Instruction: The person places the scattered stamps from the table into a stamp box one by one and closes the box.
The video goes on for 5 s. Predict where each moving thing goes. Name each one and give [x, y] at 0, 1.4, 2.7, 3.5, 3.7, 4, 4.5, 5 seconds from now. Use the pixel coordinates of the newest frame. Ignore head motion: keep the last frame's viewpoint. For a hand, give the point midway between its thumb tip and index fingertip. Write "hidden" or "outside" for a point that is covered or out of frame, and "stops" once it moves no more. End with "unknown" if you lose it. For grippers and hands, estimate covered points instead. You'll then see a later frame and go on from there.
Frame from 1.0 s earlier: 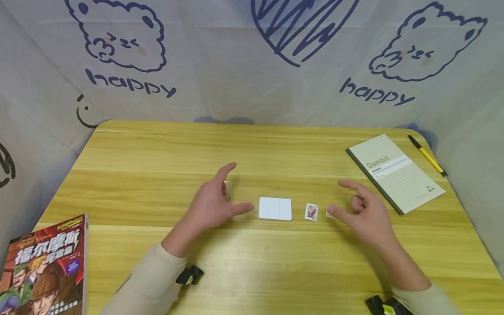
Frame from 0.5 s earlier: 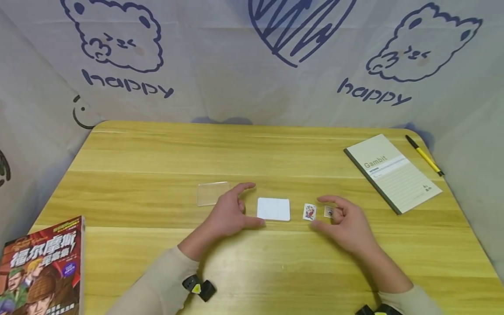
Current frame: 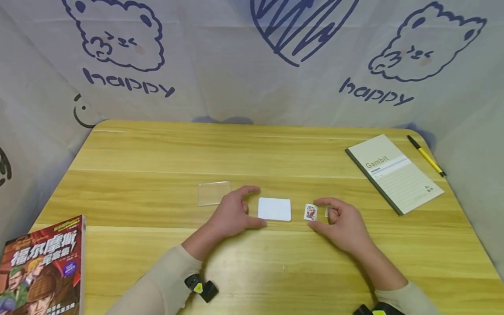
white stamp with red picture: [310, 212] [290, 207] [268, 209] stops
right hand: [306, 211] [287, 206] [266, 207] [296, 207] [305, 207] [319, 209] [324, 211] [324, 212]

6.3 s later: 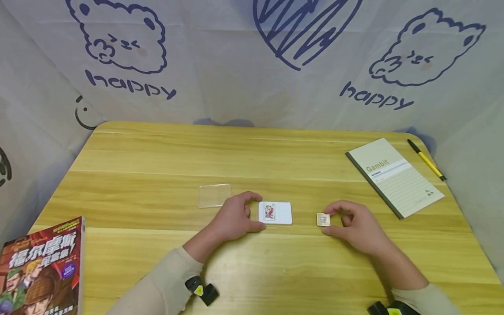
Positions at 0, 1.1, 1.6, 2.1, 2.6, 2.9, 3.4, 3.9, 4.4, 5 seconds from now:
small tan stamp: [324, 220] [287, 212] stops
clear plastic box lid: [215, 195] [215, 195] [215, 195] [215, 195] [215, 195] [215, 195] [215, 195] [215, 195] [214, 195] [228, 191]
left hand: [261, 211] [262, 211] [262, 211] [262, 210] [262, 211] [262, 210] [258, 208] [216, 193] [208, 196] [221, 192]
right hand: [317, 218] [283, 211] stops

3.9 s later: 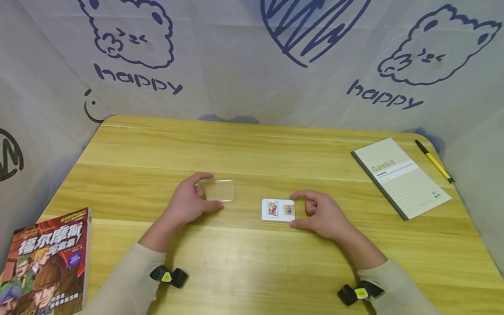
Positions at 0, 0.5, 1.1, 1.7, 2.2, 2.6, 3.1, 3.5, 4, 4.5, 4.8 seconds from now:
clear plastic box lid: [219, 191] [218, 191] [231, 188] [271, 198] [279, 208] stops
left hand: [219, 189] [212, 192] [225, 189] [261, 198] [269, 205] stops

